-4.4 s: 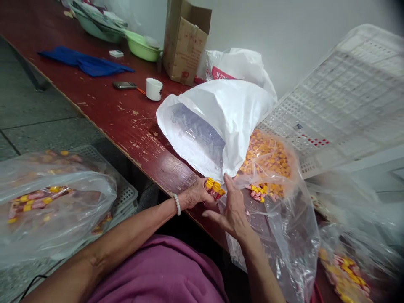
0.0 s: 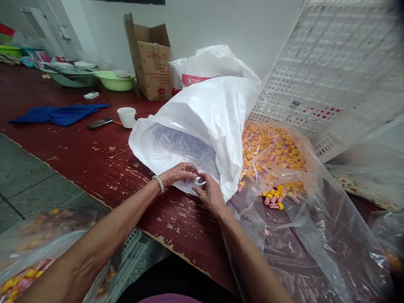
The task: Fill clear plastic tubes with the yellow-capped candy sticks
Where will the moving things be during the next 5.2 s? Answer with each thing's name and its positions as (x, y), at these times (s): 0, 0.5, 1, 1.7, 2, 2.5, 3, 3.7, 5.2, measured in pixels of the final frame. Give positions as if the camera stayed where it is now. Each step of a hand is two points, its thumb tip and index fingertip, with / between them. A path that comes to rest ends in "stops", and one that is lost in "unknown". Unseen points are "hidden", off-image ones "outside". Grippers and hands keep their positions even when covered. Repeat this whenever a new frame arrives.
bunch of clear plastic tubes: (194, 176) (191, 176) (192, 174) (187, 189) (185, 188) (188, 175) (183, 176) (179, 174) (205, 199)
left hand: (198, 177)/(199, 175) (192, 184)/(197, 175) (194, 187)/(199, 172) (194, 187)/(199, 174) (188, 173)/(191, 176) (189, 183)/(193, 168) (187, 185)/(184, 165) (186, 178)/(183, 169) (216, 212)/(209, 191)
right hand: (197, 187)/(196, 176) (193, 179)/(197, 164) (189, 174)/(188, 169) (203, 167)/(205, 160) (190, 183)/(186, 176) (203, 165)/(203, 163) (199, 172)/(200, 164) (194, 178)/(185, 169) (214, 212)/(211, 199)

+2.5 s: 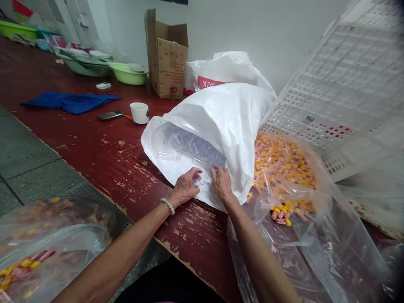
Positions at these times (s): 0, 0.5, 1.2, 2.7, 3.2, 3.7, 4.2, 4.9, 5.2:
bunch of clear plastic tubes: (196, 179) (191, 179) (188, 176) (214, 207) (215, 206) (217, 211) (216, 210) (216, 209) (214, 206)
yellow-capped candy stick: hidden hidden hidden hidden hidden (240, 222) (232, 213) (230, 220) (225, 229)
left hand: (197, 187)/(203, 172) (194, 189)/(193, 167) (195, 182)/(192, 172) (225, 222)/(219, 198) (228, 225)/(221, 201) (229, 229)/(224, 206) (228, 228)/(222, 204) (226, 227)/(222, 203) (225, 223)/(220, 201)
right hand: (212, 170)/(212, 167) (207, 176)/(208, 168) (202, 183)/(194, 172) (223, 222)/(221, 208) (287, 222)/(280, 217) (233, 222)/(231, 220) (231, 217)/(231, 213) (235, 222)/(227, 209) (226, 223)/(229, 212)

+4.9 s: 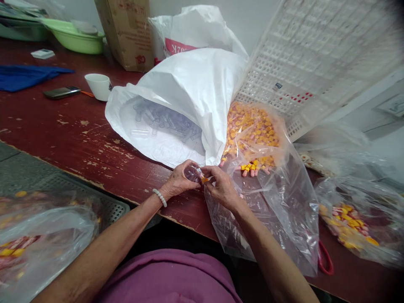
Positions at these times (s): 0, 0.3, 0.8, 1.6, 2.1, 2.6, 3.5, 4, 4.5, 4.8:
yellow-capped candy stick: (204, 179) (201, 187) (214, 175) (200, 174) (201, 175) hidden hidden hidden hidden hidden
right hand: (208, 181)/(201, 171) (201, 183)/(204, 174) (217, 180)/(210, 172) (246, 171)/(240, 165) (245, 162)/(247, 161) (200, 167)/(200, 166) (251, 166)/(253, 161) (198, 171)/(200, 168) (221, 169)/(218, 165) (253, 167)/(254, 164)

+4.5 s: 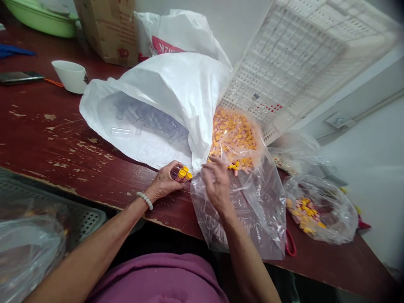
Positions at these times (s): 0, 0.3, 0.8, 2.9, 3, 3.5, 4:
right hand: (207, 170)/(204, 165) (236, 168)/(236, 165) (217, 163)/(219, 161) unknown

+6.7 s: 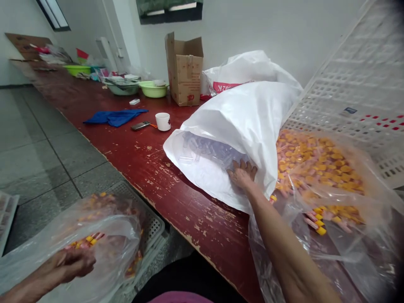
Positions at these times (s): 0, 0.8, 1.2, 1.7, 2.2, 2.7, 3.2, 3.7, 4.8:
bunch of clear plastic tubes: hidden hidden (196, 152) (206, 162) (213, 166) (217, 175) (216, 177) (218, 180) (245, 232)
right hand: (231, 169)/(235, 161) (236, 182)/(235, 173) (236, 179)/(233, 168) (218, 171)/(217, 165) (213, 171)/(214, 161) (217, 177)/(215, 168) (205, 193)/(220, 168) (316, 224)/(311, 218) (280, 245)/(261, 228)

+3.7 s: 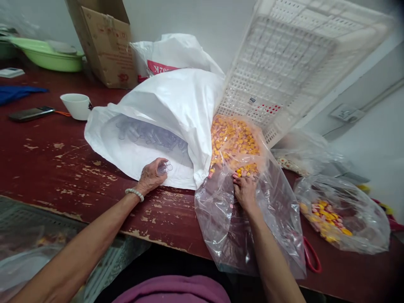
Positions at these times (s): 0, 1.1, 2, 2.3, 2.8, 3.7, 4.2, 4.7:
bunch of clear plastic tubes: (164, 168) (187, 205) (195, 197) (198, 201) (194, 196) (198, 198) (197, 201) (187, 196)
yellow-capped candy stick: hidden (196, 198) (202, 191) (204, 194) (201, 189) hidden hidden hidden
left hand: (166, 173)/(167, 162) (192, 218)/(198, 200) (202, 212)/(204, 195) (201, 214)/(207, 198) (195, 211)/(201, 195) (200, 211)/(206, 196) (198, 211)/(206, 201) (190, 209)/(194, 192)
right hand: (237, 181)/(235, 178) (211, 203)/(197, 196) (229, 187)/(226, 183) (213, 207)/(208, 193) (233, 188)/(223, 182) (216, 201)/(206, 195) (211, 210)/(198, 202) (237, 172)/(237, 169)

